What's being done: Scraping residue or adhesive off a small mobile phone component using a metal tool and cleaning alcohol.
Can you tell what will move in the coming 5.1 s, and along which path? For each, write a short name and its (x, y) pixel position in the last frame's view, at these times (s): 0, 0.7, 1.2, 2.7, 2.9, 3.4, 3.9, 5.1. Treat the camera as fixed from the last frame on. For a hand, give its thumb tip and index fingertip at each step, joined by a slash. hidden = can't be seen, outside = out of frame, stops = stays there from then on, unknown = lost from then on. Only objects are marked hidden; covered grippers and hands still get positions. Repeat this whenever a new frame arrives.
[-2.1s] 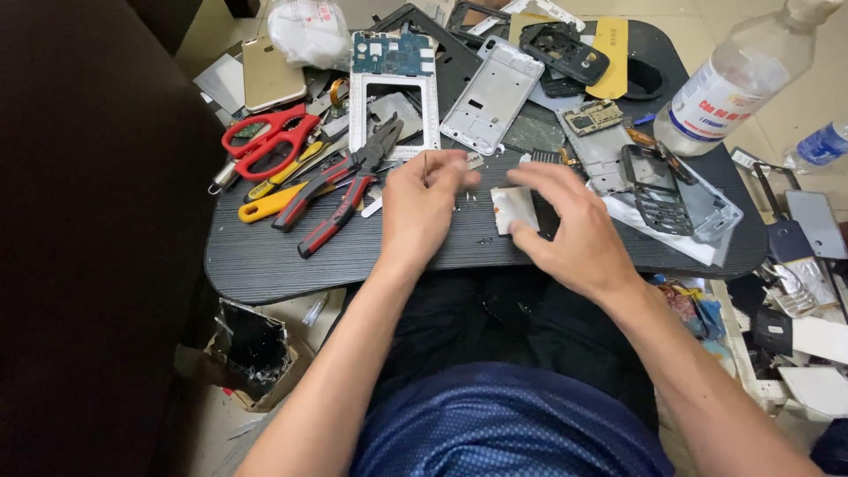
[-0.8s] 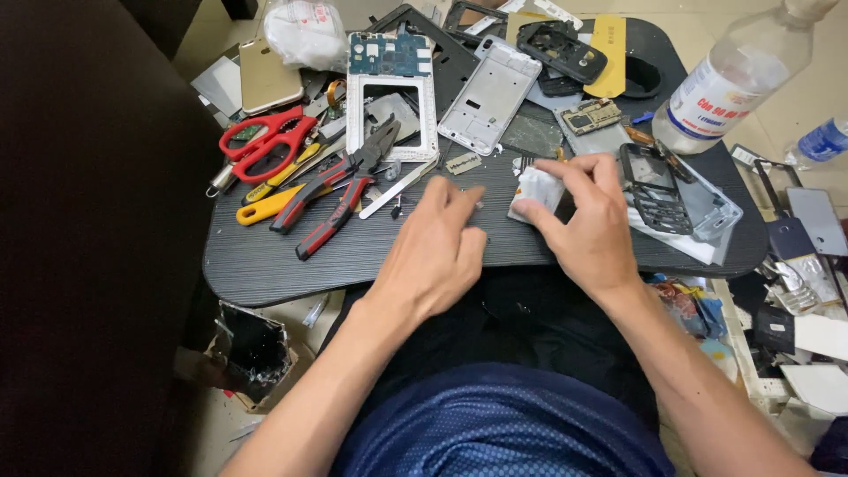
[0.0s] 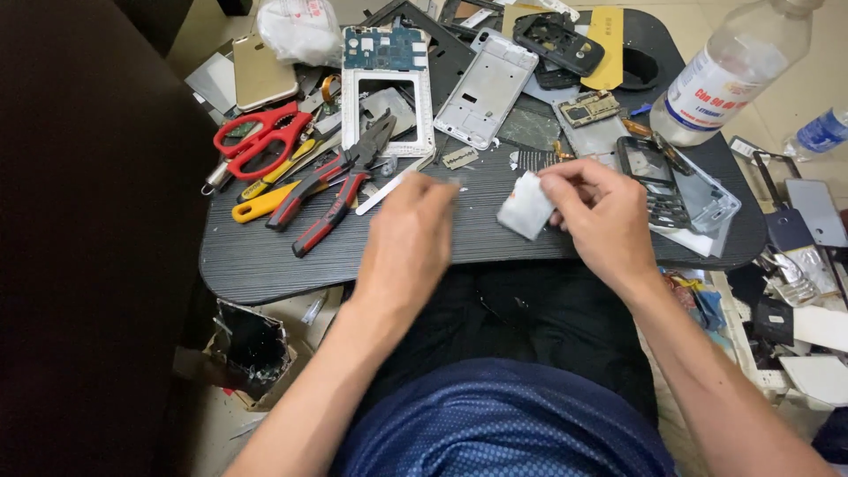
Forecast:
small silver rectangular phone component: (526, 207) (519, 218) stops
small black screwdriver: (460, 189) (483, 206) hidden hidden hidden hidden hidden hidden
left hand: (444, 207)/(458, 196) (461, 231)/(477, 213) (480, 228)/(489, 218) (483, 231)/(489, 222) (480, 228)/(488, 216) (477, 221)/(488, 217) (476, 194)/(476, 198) (487, 217)/(486, 209)
right hand: (549, 185)/(542, 176) (492, 231)/(511, 183) (488, 242)/(512, 190) (491, 242)/(509, 195) (493, 244)/(507, 195) (493, 243)/(505, 193) (496, 219)/(500, 195) (499, 230)/(505, 194)

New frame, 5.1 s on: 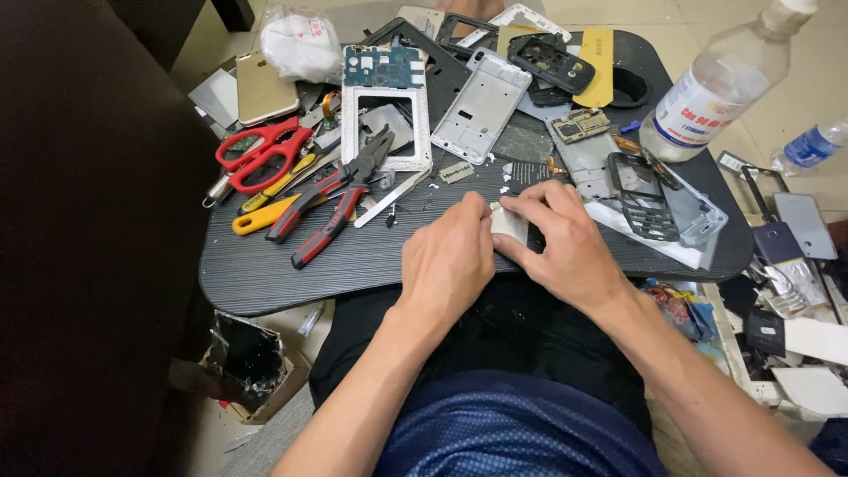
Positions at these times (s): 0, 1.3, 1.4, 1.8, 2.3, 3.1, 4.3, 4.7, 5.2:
small black screwdriver: hidden hidden hidden hidden hidden hidden (446, 195) (429, 194) (491, 198)
left hand: (483, 225)/(483, 218) (483, 219)/(483, 213) (486, 222)/(486, 215) (485, 228)/(485, 222) (479, 221)/(483, 219) (472, 226)/(474, 226) (453, 226)/(452, 225) (431, 212)/(418, 210) (486, 210)/(474, 213)
right hand: (496, 239)/(501, 203) (497, 243)/(503, 203) (497, 245)/(502, 202) (498, 245)/(504, 202) (493, 245)/(502, 202) (492, 243)/(498, 200) (501, 228)/(505, 199) (497, 230)/(498, 206) (503, 240)/(524, 208)

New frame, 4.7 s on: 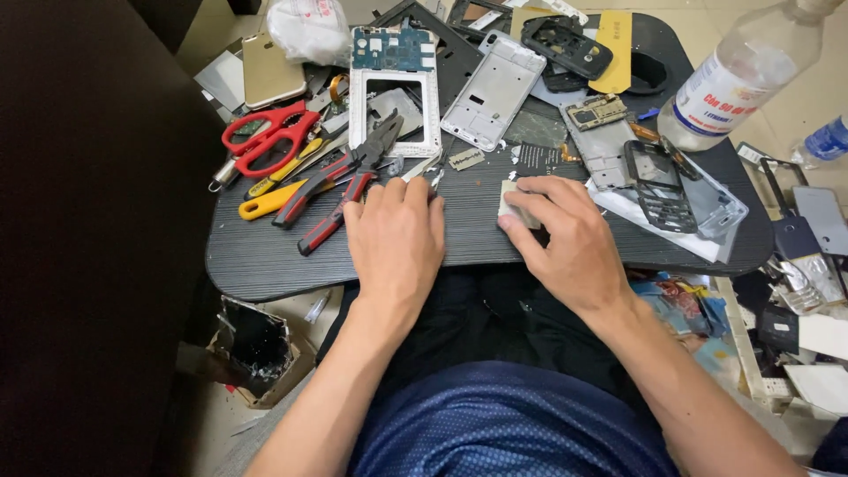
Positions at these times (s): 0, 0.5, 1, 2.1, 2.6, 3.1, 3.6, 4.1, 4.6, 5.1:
small silver rectangular phone component: (514, 204) (529, 214) stops
small black screwdriver: (436, 182) (499, 186) (448, 179) hidden hidden (424, 197) (376, 174) (374, 174) (364, 168) (377, 171)
black screwdriver bit set: (538, 156) (538, 156) (537, 159) hidden hidden (557, 161) stops
left hand: (438, 200)/(425, 198) (494, 199)/(481, 202) (478, 208)/(466, 211) (507, 188)/(501, 191) (503, 196)/(495, 195) (420, 228)/(419, 219) (378, 203)/(379, 196) (371, 200)/(370, 194) (362, 192)/(361, 184) (372, 200)/(371, 193)
right hand: (504, 219)/(506, 195) (511, 230)/(533, 197) (537, 175)/(541, 133) (539, 155)/(530, 150) (533, 161)/(508, 146) (470, 195)/(464, 174) (392, 230)/(418, 175) (382, 225)/(407, 178) (377, 222)/(387, 177) (411, 237)/(412, 196)

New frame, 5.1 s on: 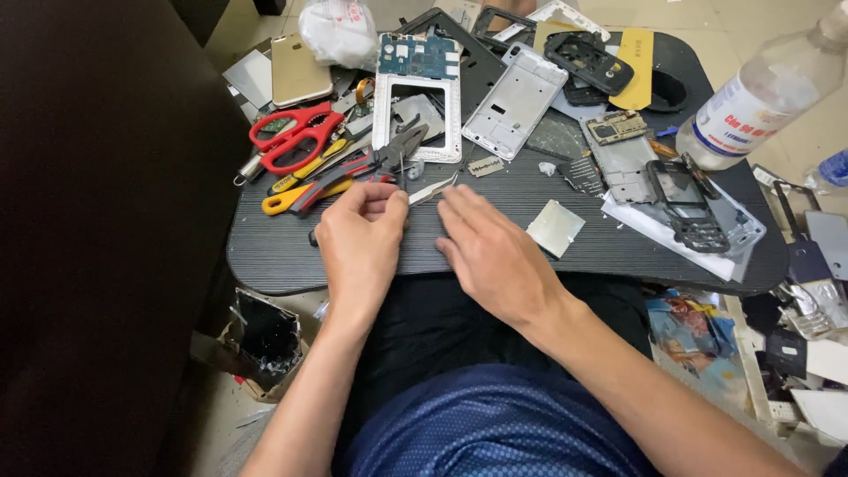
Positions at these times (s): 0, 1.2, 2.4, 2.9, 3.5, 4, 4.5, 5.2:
small silver rectangular phone component: (555, 228) (555, 228) (555, 228) (555, 228) (545, 222) (538, 218) (534, 219) (546, 217)
small black screwdriver: (403, 175) (431, 173) (434, 173) (439, 182) (447, 196) (447, 196) (447, 196) hidden
metal tweezers: (429, 191) (429, 191) (429, 191) (429, 191) (429, 191) (429, 191) (429, 191) (484, 184)
small cotton wad: (547, 168) (547, 168) (547, 168) (547, 168) (547, 168) (547, 168) (547, 168) (572, 167)
left hand: (398, 203)/(397, 196) (428, 192)/(427, 187) (435, 194)/(430, 188) (429, 201)/(424, 194) (385, 186)/(367, 166) (384, 201)/(374, 181) (423, 191)/(421, 183) (471, 183)/(461, 175)
right hand: (433, 242)/(436, 201) (439, 207)/(438, 212) (272, 260)/(246, 272) (439, 194)/(406, 191) (511, 226)/(537, 198) (511, 218)/(523, 198) (544, 197)/(544, 189) (577, 166)/(572, 158)

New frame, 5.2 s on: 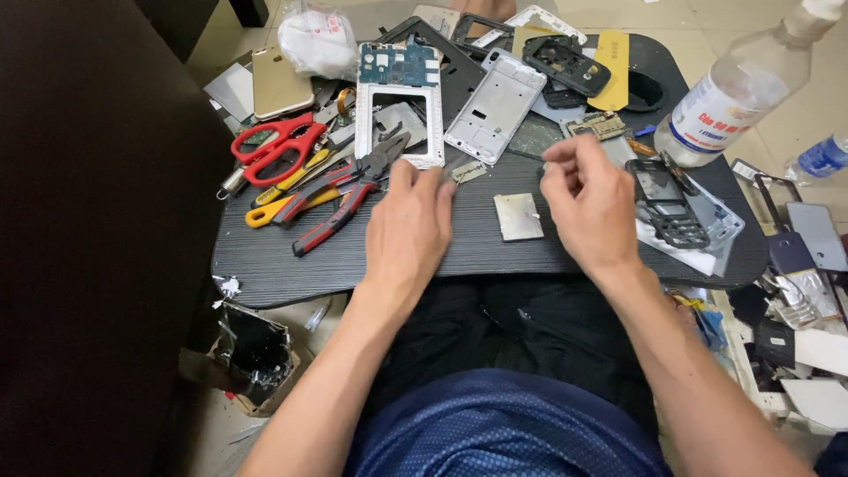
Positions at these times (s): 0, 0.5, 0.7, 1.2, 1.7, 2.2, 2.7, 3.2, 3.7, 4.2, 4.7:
metal tweezers: (458, 181) (488, 180) (491, 183) (490, 185) (498, 192) (484, 185) (490, 197) (466, 180) (470, 173) (472, 178) (474, 182)
clear alcohol bottle with nozzle: (731, 95) (731, 95) (731, 95) (731, 95) (731, 95) (731, 95) (739, 89) (638, 115) (611, 173) stops
small cotton wad: (549, 167) (533, 182) (530, 187) (527, 191) (522, 195) (510, 188) (510, 205) (491, 182) (495, 176) (498, 182) (500, 185)
left hand: (451, 186)/(442, 179) (486, 187)/(486, 172) (492, 189)/(489, 175) (491, 191)/(487, 177) (495, 196)/(491, 185) (476, 192)/(476, 184) (480, 201)/(475, 200) (459, 188)/(456, 184) (459, 187)/(456, 179) (463, 188)/(459, 182) (465, 191)/(463, 186)
right hand: (554, 165)/(549, 158) (533, 186)/(534, 173) (529, 195)/(530, 174) (518, 202)/(530, 188) (507, 206)/(527, 198) (647, 137)/(633, 145) (701, 94)/(808, 54) (607, 160)/(674, 64) (595, 213)/(592, 128) (597, 214)/(586, 140) (597, 211)/(584, 143)

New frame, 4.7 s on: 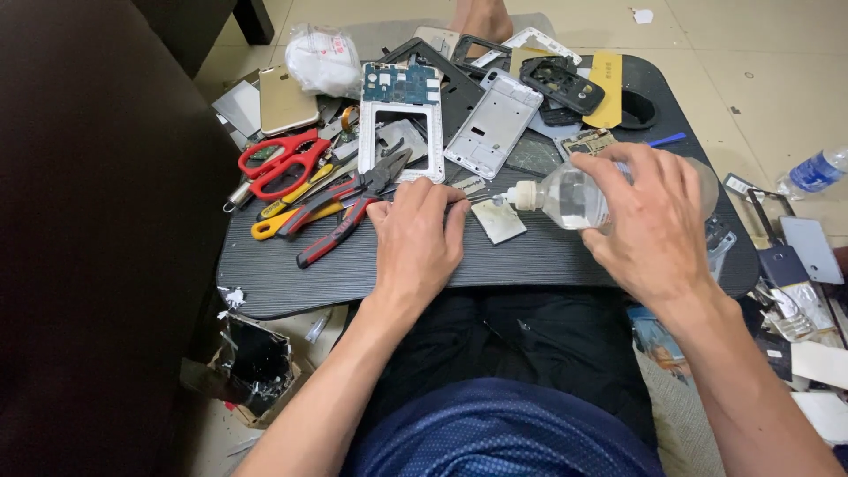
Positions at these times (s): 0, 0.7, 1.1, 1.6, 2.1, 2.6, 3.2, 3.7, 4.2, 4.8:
metal tweezers: (473, 199) (472, 200) (472, 203) (471, 201) (464, 193) (458, 202) (465, 205) (468, 207) (464, 226) (463, 216)
clear alcohol bottle with nozzle: (604, 193) (695, 94) (749, 111) (744, 106) (739, 118) stops
small cotton wad: (498, 200) (493, 203) (494, 206) (491, 206) (487, 194) (481, 202) (483, 207) (487, 214) (483, 227) (482, 216)
left hand: (464, 205)/(462, 201) (463, 207)/(461, 203) (463, 207)/(461, 204) (462, 207)/(460, 204) (458, 199)/(452, 196) (453, 203)/(449, 201) (460, 207)/(454, 208) (463, 211)/(456, 214) (457, 225)/(447, 226) (457, 215)/(447, 216)
right hand: (592, 226)/(579, 160) (648, 129)/(739, 58) (722, 107)/(814, 89) (712, 109)/(811, 87) (495, 229)/(518, 187) (496, 258)/(488, 202) (481, 247)/(492, 200) stops

